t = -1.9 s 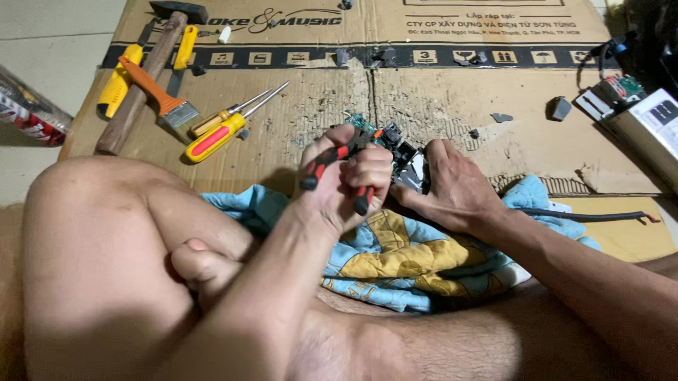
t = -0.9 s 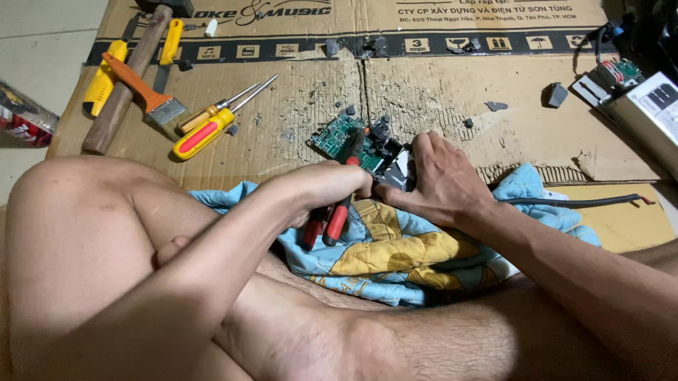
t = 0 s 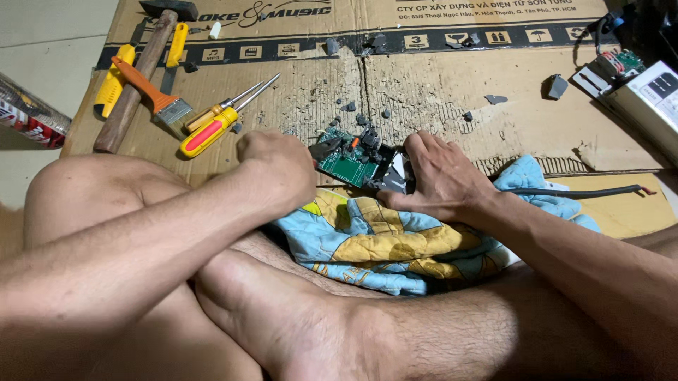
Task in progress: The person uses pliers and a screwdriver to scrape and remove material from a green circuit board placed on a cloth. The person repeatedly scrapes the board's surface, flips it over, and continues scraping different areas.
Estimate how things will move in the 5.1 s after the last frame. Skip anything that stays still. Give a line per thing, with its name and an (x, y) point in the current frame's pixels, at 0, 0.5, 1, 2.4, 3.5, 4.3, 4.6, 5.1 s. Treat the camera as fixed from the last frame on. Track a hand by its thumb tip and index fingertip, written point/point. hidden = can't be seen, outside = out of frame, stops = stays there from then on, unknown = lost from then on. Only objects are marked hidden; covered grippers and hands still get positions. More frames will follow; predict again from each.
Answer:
red and black pliers: (320, 151) (321, 153) (323, 149) (332, 141) (320, 134) (367, 184) (348, 191) (347, 145)
green circuit board in black casing: (381, 166) (381, 168) (382, 162) (381, 162) (390, 155) (389, 160) (381, 162) (381, 162)
small pale green fragment: hidden hidden hidden hidden hidden hidden (399, 158) (389, 142)
left hand: (296, 172)/(277, 174) (300, 167)/(283, 167) (298, 167)/(282, 170) (313, 158)/(295, 162) (337, 119)/(339, 138) (378, 212)/(366, 220) (368, 220)/(350, 208) (354, 149)/(349, 139)
right hand: (376, 195)/(409, 163) (376, 196)/(411, 163) (376, 195)/(410, 164) (375, 195)/(411, 162) (378, 186)/(410, 159) (412, 155)/(387, 150) (415, 154)/(401, 153) (398, 147)/(389, 146)

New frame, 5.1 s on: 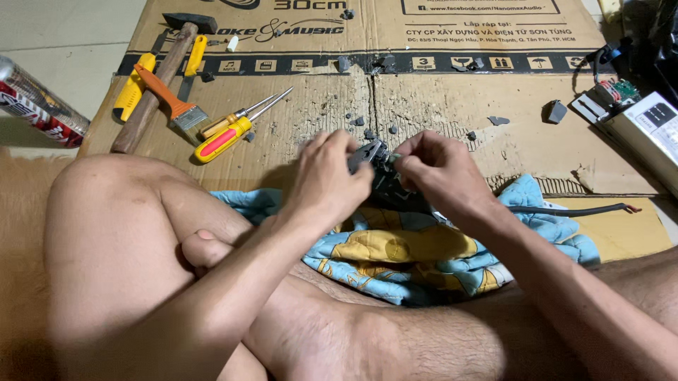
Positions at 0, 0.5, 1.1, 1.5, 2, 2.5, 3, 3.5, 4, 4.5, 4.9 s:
red and black pliers: (358, 160) (342, 172) (342, 172) (342, 172) (335, 163) (347, 166) (281, 138) stops
green circuit board in black casing: (390, 185) (390, 185) (387, 170) (387, 173) (391, 155) (398, 161) (412, 159) (402, 170) stops
small amber-handled screwdriver: (230, 120) (230, 120) (230, 120) (230, 120) (230, 120) (230, 120) (248, 111) (246, 115) (351, 172) (360, 172) (357, 165)
small pale green fragment: (394, 158) (344, 133) (279, 101) (233, 79) stops
left hand: (361, 163)/(356, 154) (363, 145)/(363, 147) (260, 83)/(258, 82) (280, 87)/(287, 109) (334, 203)/(315, 179) (335, 178)/(325, 192) (267, 140)/(247, 135) (252, 138)/(239, 135) (341, 185)/(337, 189) (350, 190)/(354, 178) (345, 175)/(353, 168)
right hand: (403, 164)/(394, 162) (403, 142)/(405, 149) (372, 212)/(415, 163) (379, 210)/(419, 165) (388, 191)/(427, 143) (397, 195)/(430, 151) (408, 190)/(443, 147) (403, 203)/(428, 157) (393, 197)/(427, 157) stops

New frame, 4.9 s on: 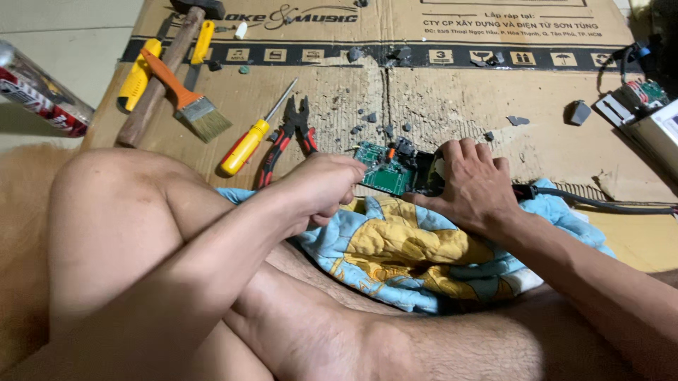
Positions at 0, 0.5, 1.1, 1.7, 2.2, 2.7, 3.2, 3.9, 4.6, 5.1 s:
green circuit board in black casing: (415, 173) (418, 168) (418, 170) (412, 181) (410, 174) (423, 154) (430, 152) stops
small amber-handled screwdriver: (371, 165) (379, 162) (371, 166) (361, 173) (363, 166) (365, 159) (361, 160) (367, 156) (372, 153) (384, 149)
left hand: (359, 177)/(367, 169) (382, 183)/(382, 176) (361, 176)/(365, 170) (351, 185)/(359, 185) (346, 196)/(359, 186) (358, 169)/(369, 159) (346, 164)/(356, 163) (374, 157)/(379, 168) (361, 154)/(367, 152) (378, 157)/(382, 161)
right hand: (405, 199)/(445, 160) (401, 194)/(446, 158) (404, 194)/(446, 158) (407, 212)/(437, 163) (403, 203)/(437, 157) (417, 192)/(450, 139) (418, 177)/(471, 127) (423, 182)/(467, 136) stops

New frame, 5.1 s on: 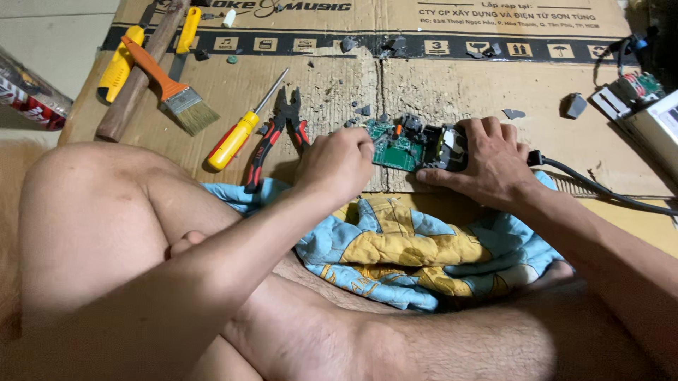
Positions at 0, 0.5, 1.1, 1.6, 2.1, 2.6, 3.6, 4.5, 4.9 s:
small amber-handled screwdriver: (377, 142) (381, 141) (380, 148) (381, 149) (382, 150) hidden hidden (367, 172) (361, 175)
left hand: (370, 150)/(375, 154) (369, 162)/(375, 163) (371, 162)/(375, 158) (372, 161)/(384, 157) (364, 163)/(376, 153) (358, 160)/(364, 155) (355, 197)/(360, 185) (356, 214)/(372, 180) (348, 218)/(357, 181)
right hand: (417, 176)/(459, 129) (422, 179)/(460, 129) (423, 185)/(449, 132) (422, 186)/(450, 132) (422, 187)/(450, 131) (425, 188)/(455, 134) (405, 182)/(452, 137) stops

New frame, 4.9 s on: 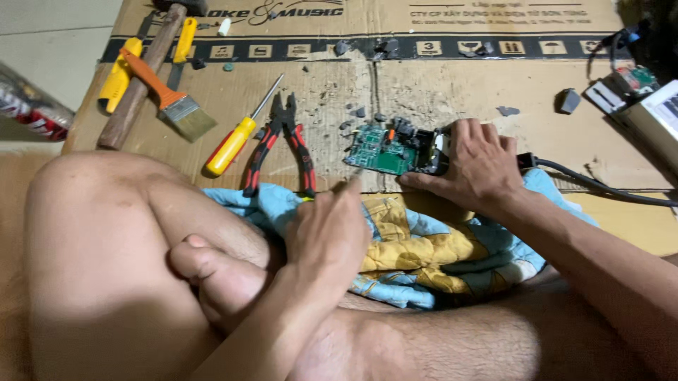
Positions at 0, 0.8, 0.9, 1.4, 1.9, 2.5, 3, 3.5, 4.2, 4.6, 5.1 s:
small amber-handled screwdriver: (356, 176) (353, 166) (354, 169) (353, 168) (351, 170) (356, 167) (354, 165) (351, 169) (356, 166) (363, 169) (378, 168)
left hand: (344, 218)/(353, 182) (342, 184)/(346, 168) (344, 187)/(349, 172) (344, 188)/(347, 169) (346, 190)/(350, 177) (346, 187)/(348, 171) (350, 189)/(354, 171) (343, 188)/(345, 174) (348, 190)/(352, 172) (362, 197)/(366, 177) (369, 197)/(379, 179)

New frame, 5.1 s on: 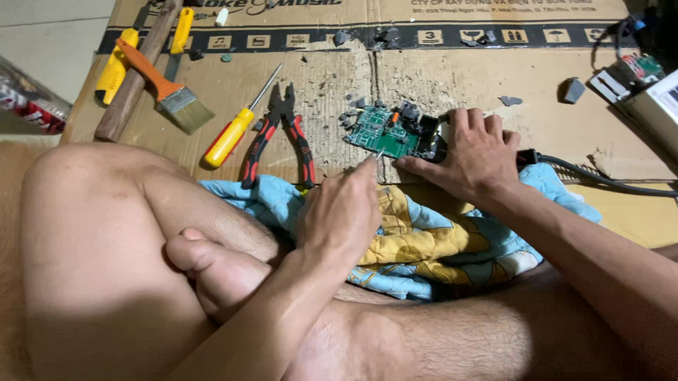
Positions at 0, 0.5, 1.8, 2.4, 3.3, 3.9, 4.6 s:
green circuit board in black casing: (418, 135) (427, 123) (400, 138) (399, 131) (424, 113) (420, 109) (437, 80)
small amber-handled screwdriver: (377, 158) (345, 163) (336, 191) stops
yellow and red screwdriver: (235, 130) (235, 130) (252, 124) (292, 109) (357, 179) (352, 160) (243, 108)
left hand: (367, 187)/(378, 169) (355, 173)/(350, 160) (253, 136)/(241, 123) (301, 119)/(304, 103) (365, 181)/(361, 155) (365, 156)/(367, 132) (301, 125)/(298, 107)
right hand: (397, 160)/(452, 124) (407, 156)/(457, 118) (381, 159)/(389, 130) (381, 154)/(389, 122) (410, 86)/(400, 83) (409, 86)/(400, 83) (436, 122)/(464, 64)

